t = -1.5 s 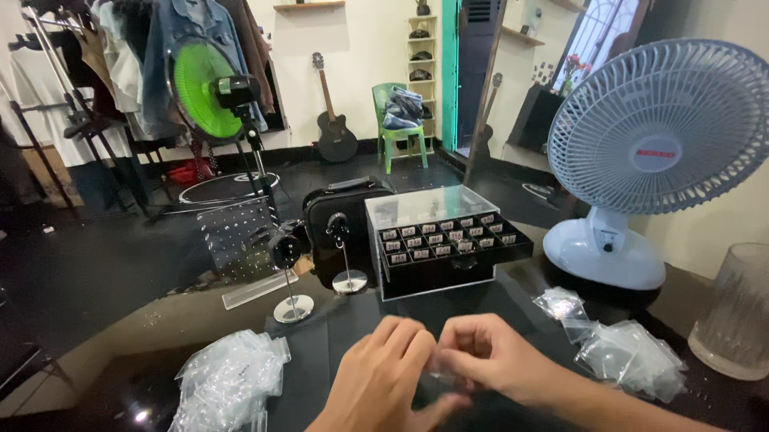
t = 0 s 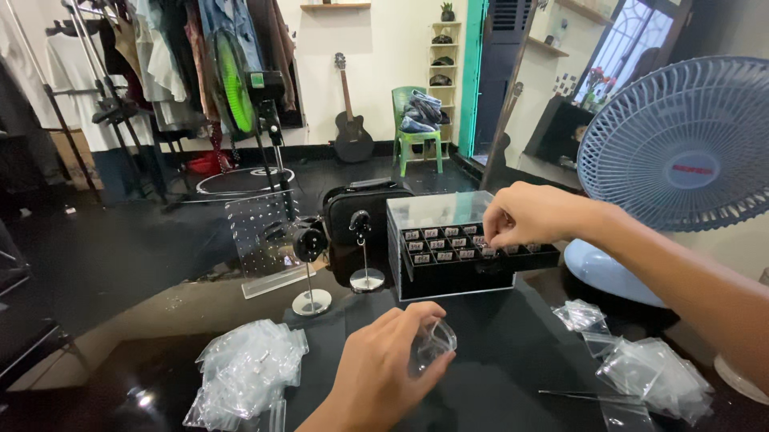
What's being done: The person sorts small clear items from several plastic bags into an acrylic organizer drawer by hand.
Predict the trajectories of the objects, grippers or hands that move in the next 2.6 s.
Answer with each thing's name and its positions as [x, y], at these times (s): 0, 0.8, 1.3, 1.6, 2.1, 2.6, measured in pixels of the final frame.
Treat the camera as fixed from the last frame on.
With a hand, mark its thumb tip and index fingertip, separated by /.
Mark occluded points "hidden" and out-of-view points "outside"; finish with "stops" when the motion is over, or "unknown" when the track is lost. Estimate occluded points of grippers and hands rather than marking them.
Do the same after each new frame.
small clear zip bag: [433, 344] [430, 342] [437, 346] [444, 336] [446, 347] [445, 335]
tiny silver jewelry piece: [487, 246] [487, 249] [442, 330] hidden hidden hidden
left hand: [447, 354]/[440, 318] [447, 355]/[436, 316] [462, 359]/[444, 320] [462, 356]/[445, 319] [446, 345]/[441, 350] [437, 339]/[441, 342]
right hand: [495, 245]/[496, 248] [484, 248]/[491, 255] [451, 336]/[444, 346] [452, 334]/[445, 331] [454, 343]/[455, 348] [454, 335]/[453, 344]

